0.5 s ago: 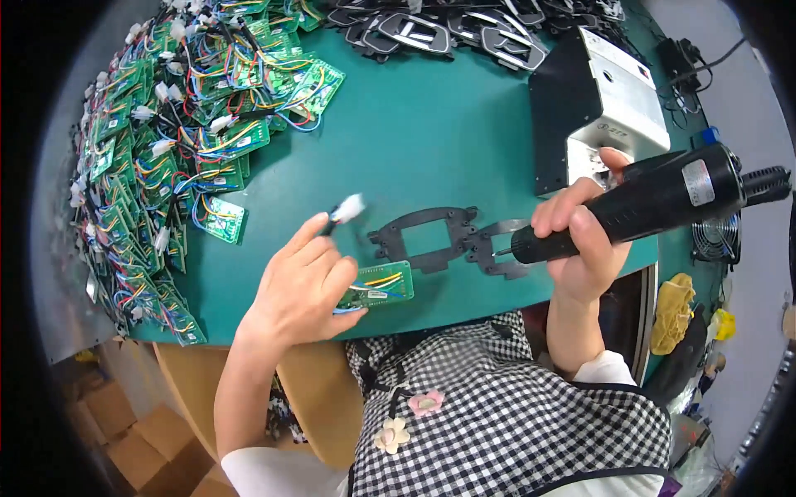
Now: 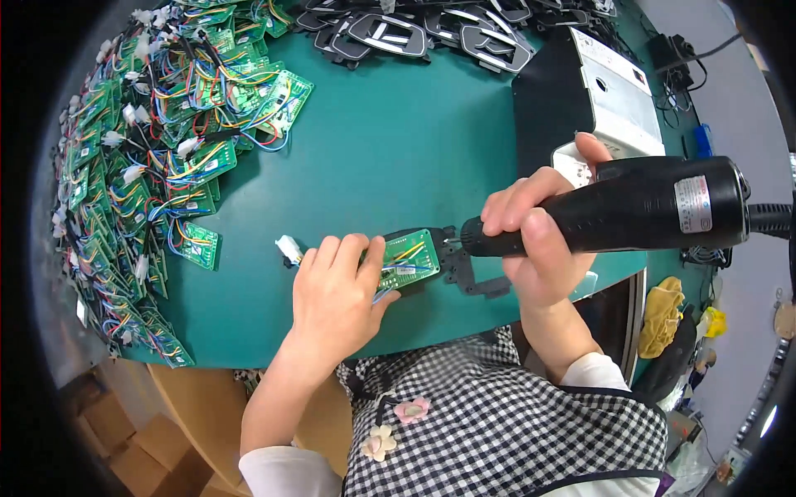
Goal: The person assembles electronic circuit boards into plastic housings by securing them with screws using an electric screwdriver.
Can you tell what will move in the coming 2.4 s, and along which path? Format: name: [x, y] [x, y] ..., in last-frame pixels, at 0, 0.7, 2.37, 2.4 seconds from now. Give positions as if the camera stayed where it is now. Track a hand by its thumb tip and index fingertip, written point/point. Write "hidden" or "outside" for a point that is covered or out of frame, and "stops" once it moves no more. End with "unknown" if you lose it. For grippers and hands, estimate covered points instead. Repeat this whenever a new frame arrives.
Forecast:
black electric screwdriver: [622, 211] [567, 181] [689, 294] [700, 291]
right hand: [525, 213]/[573, 128] [428, 231]/[452, 143] [592, 299]/[626, 224] [626, 279]/[683, 207]

